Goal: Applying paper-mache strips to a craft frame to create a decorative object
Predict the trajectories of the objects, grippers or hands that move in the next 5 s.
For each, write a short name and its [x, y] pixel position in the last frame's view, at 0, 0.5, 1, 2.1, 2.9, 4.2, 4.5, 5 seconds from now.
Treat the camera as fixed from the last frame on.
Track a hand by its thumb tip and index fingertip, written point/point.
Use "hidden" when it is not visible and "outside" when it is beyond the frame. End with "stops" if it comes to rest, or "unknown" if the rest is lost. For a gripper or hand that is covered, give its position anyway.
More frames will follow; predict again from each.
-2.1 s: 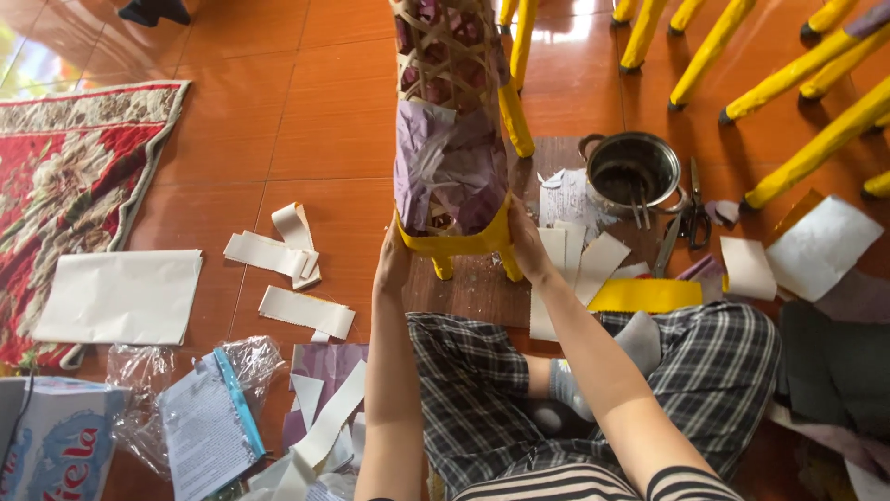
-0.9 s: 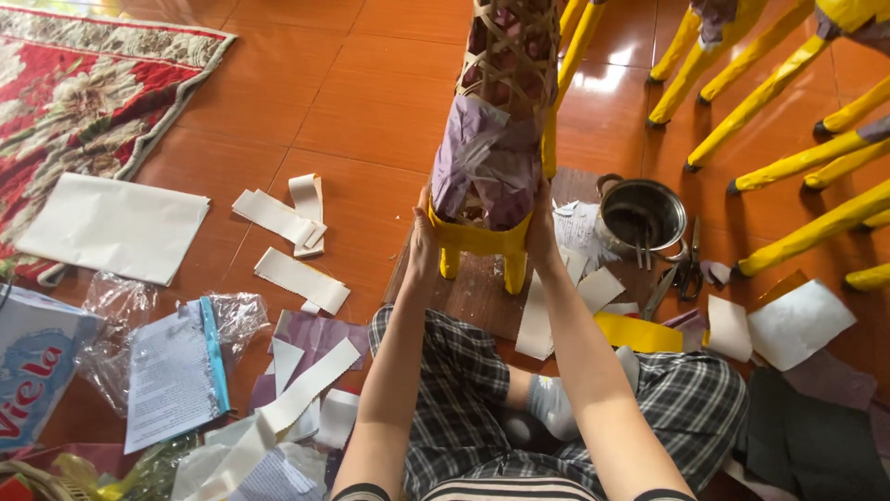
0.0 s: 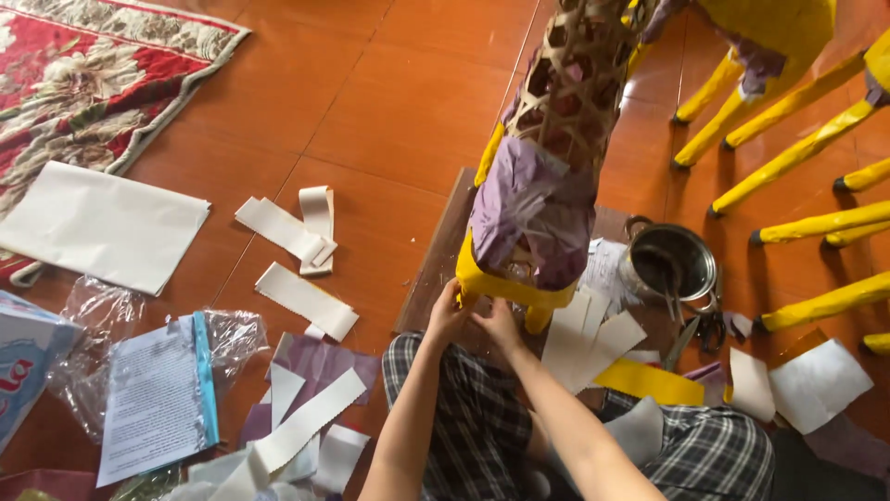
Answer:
bamboo animal frame covered in purple and yellow paper: [535, 209] [518, 172] [453, 213] [475, 263] [536, 276] [538, 196] [532, 203] [526, 212]
left hand: [477, 296]/[467, 272] [448, 294]/[444, 278] [492, 341]/[496, 331] [548, 397]/[542, 383] [564, 430]/[540, 396] [479, 287]/[471, 276] [473, 294]/[466, 285] [474, 295]/[463, 287]
right hand: [464, 311]/[479, 283] [462, 302]/[472, 290] [553, 344]/[537, 317] [599, 475]/[559, 432] [600, 384]/[567, 367] [540, 297]/[555, 272] [534, 292]/[543, 277] [520, 307]/[527, 297]

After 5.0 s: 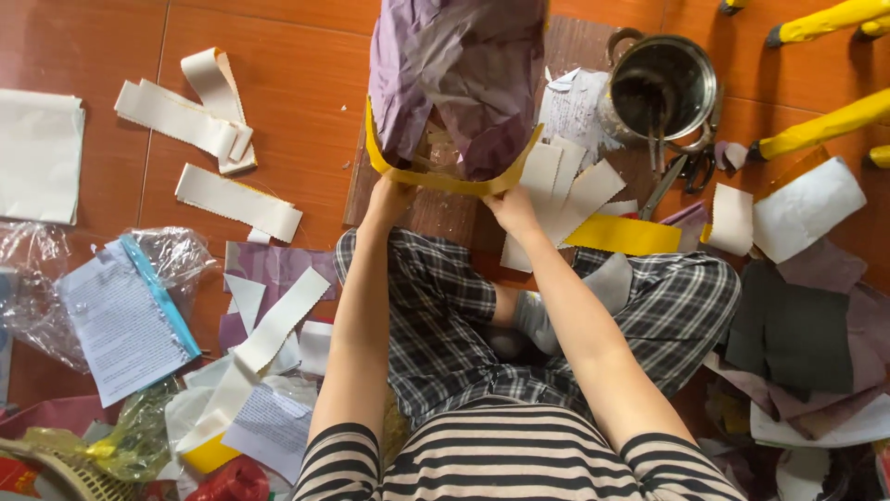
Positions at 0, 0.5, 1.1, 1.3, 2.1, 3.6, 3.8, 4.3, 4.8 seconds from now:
bamboo animal frame covered in purple and yellow paper: [456, 84] [441, 52] stops
thin tong-like glue applicator: [656, 139] [656, 139] [656, 139] [652, 136] [635, 124] [545, 280] [571, 232] [561, 162] [576, 155]
left hand: [425, 185]/[412, 177] [467, 239]/[464, 233] [507, 238]/[499, 227] [509, 234]/[496, 213] [512, 230]/[495, 206] [504, 215]/[510, 216] [510, 218]/[517, 217] [514, 216]/[520, 215] [503, 234]/[498, 209]
right hand: [478, 193]/[486, 178] [492, 268]/[501, 244] [512, 249]/[510, 241] [619, 136]/[623, 133] [650, 147]/[645, 159] [561, 325]/[554, 304] [578, 276]/[583, 267] [567, 204]/[568, 187] [571, 209]/[577, 185]

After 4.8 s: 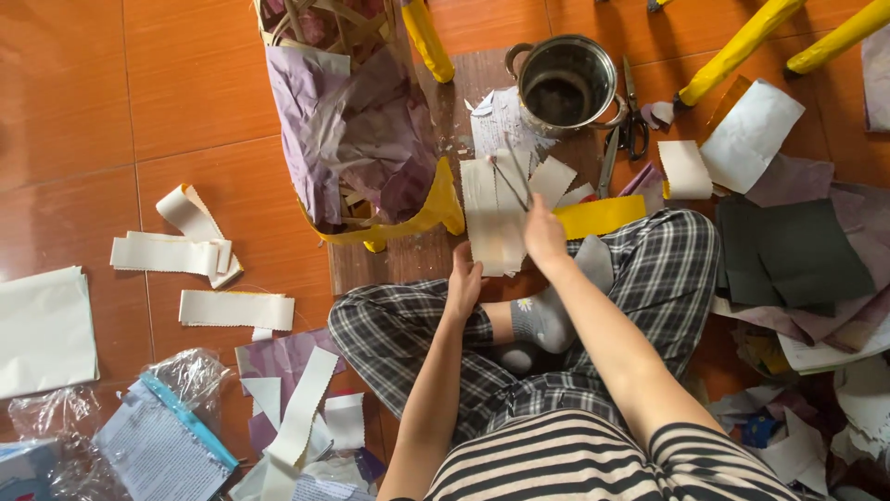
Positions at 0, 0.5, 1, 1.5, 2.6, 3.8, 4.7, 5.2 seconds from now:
bamboo animal frame covered in purple and yellow paper: [355, 125] [355, 125] [355, 125] [355, 125] [342, 128] [334, 125] [326, 124] [326, 124]
thin tong-like glue applicator: [512, 175] [571, 124] [567, 129] [567, 129] [567, 129] [567, 129] [567, 129] [564, 83]
yellow paper strip with white back: [483, 216] [477, 230] [452, 294] [337, 246] [361, 224] [349, 213] stops
yellow paper strip with white back: [512, 206] [512, 206] [512, 206] [512, 206] [512, 206] [512, 206] [481, 195] [486, 206]
left hand: [479, 264]/[468, 242] [476, 282]/[481, 265] [426, 300]/[428, 296] [254, 231]/[258, 225] [274, 187]/[295, 166] [253, 199]/[240, 178] [465, 246]/[464, 246] [471, 249]/[462, 243]
right hand: [530, 221]/[529, 198] [568, 149]/[575, 110] [488, 253]/[486, 247] [428, 192]/[421, 187] [419, 140]/[392, 133] [415, 127]/[399, 81] [467, 267]/[471, 265] [595, 96]/[592, 94]

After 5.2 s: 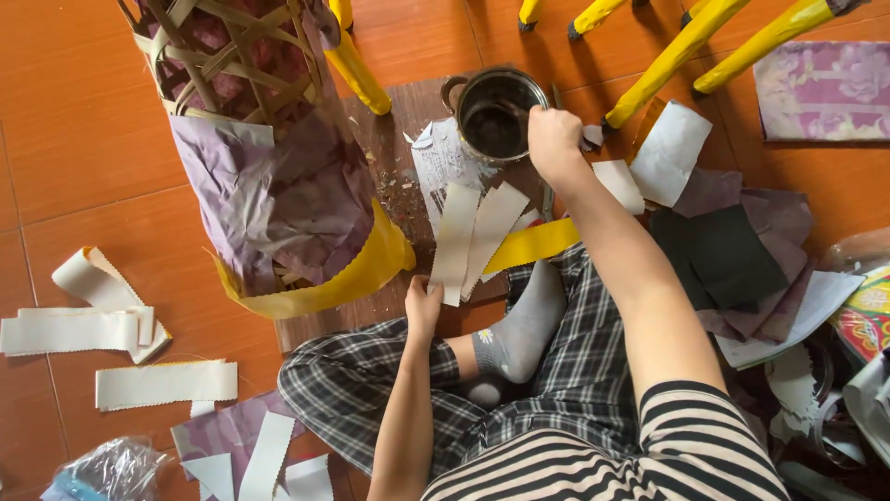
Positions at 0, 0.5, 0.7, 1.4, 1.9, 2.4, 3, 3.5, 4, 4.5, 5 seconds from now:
thin tong-like glue applicator: [515, 111] [517, 158] [524, 192] [455, 291] [465, 326] [440, 221] [475, 216] [505, 154] stops
yellow paper strip with white back: [453, 242] [445, 240] [437, 239] [434, 243] [426, 246] [437, 250] [439, 243] [449, 285] [416, 363] [253, 308] [258, 276]
left hand: [440, 283]/[429, 277] [436, 279]/[430, 272] [432, 276]/[426, 272] [436, 277]/[442, 274] [427, 278]/[435, 273] [438, 279]/[443, 274] [442, 276]/[446, 267] [437, 301]/[446, 293] [400, 365]/[397, 366] [137, 342]/[155, 331] [171, 289]/[191, 287]
right hand: [545, 123]/[542, 120] [536, 183]/[547, 185] [548, 230]/[539, 219] [487, 334]/[478, 300] [515, 375]/[495, 348] [468, 253]/[462, 237] [484, 234]/[479, 211] [471, 310]/[477, 301] [422, 351]/[412, 336] [392, 234]/[390, 250] [356, 228]/[348, 247]

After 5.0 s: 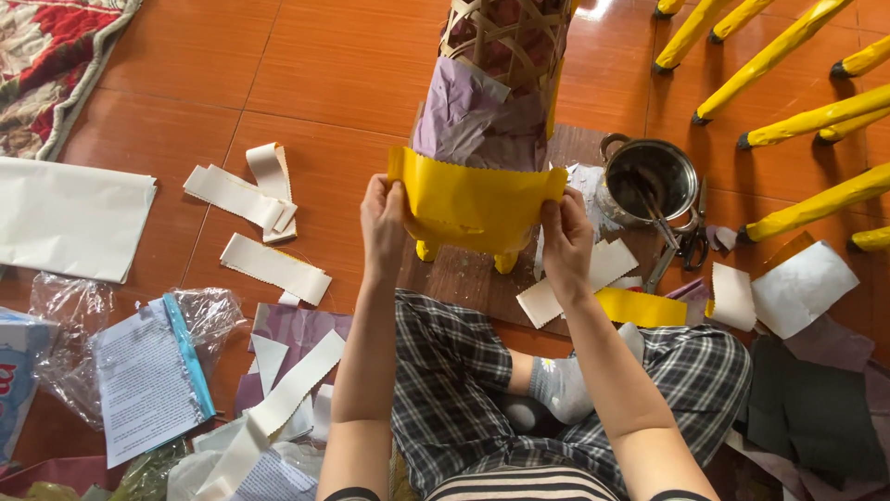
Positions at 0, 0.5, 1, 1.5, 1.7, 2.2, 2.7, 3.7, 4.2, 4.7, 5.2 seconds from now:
bamboo animal frame covered in purple and yellow paper: [483, 122] [483, 122] [483, 122] [483, 122] [483, 122] [485, 130] [492, 145] stops
thin tong-like glue applicator: [656, 216] [656, 216] [656, 216] [656, 216] [656, 216] [656, 216] [656, 216] [656, 193] [638, 227] [577, 275] [567, 288]
yellow paper strip with white back: [591, 273] [591, 273] [591, 273] [591, 273] [591, 273] [591, 273] [591, 273] [594, 251] [594, 259] [575, 254] [572, 271]
left hand: [392, 182]/[404, 188] [384, 189]/[395, 202] [399, 172]/[408, 190] [402, 174]/[409, 185] [389, 185]/[389, 166] [415, 190]/[410, 156] [391, 256]/[389, 247] [535, 302]/[532, 303] [536, 295]/[536, 294] [530, 298]/[522, 292] [552, 315]/[549, 305]
right hand: [551, 199]/[532, 213] [556, 202]/[535, 212] [548, 195]/[534, 215] [542, 196]/[529, 169] [560, 207]/[565, 169] [526, 212]/[531, 167] [557, 272]/[557, 255] [668, 232]/[661, 207] [654, 265]/[648, 252] [597, 316]/[591, 290] [584, 344]/[583, 314]

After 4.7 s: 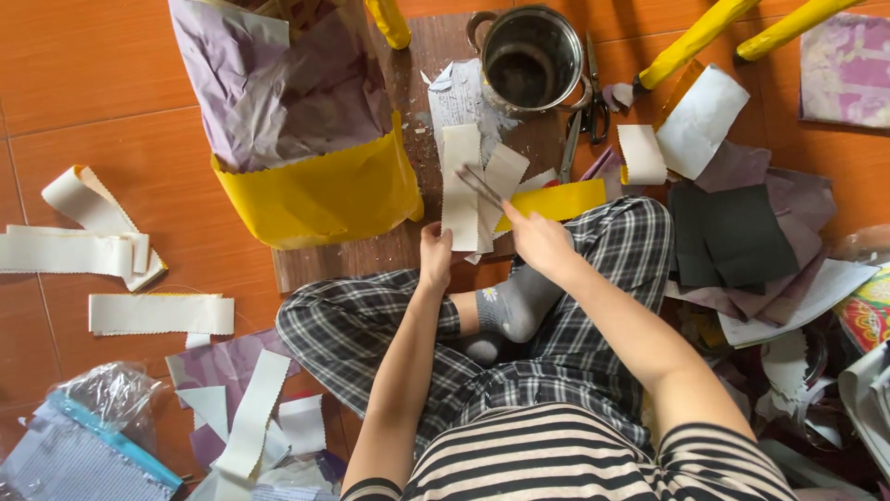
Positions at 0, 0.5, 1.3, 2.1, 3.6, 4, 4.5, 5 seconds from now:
thin tong-like glue applicator: [484, 189] [478, 206] [481, 159] [484, 172] [534, 312] [564, 101] [579, 142] [579, 142]
yellow paper strip with white back: [460, 186] [469, 199] [469, 196] [459, 196] [460, 246] [474, 293] [479, 279] [469, 314]
left hand: [448, 227]/[439, 222] [476, 236]/[470, 225] [469, 243]/[459, 229] [464, 253]/[460, 231] [450, 235]/[461, 228] [459, 267]/[456, 246] [472, 270]/[450, 240] [374, 303]/[367, 284]
right hand: [515, 225]/[502, 200] [512, 256]/[503, 226] [503, 214]/[497, 183] [507, 221]/[501, 192] [551, 317]/[542, 291] [571, 138]/[581, 111] [520, 242]/[518, 251] [553, 220]/[548, 221]

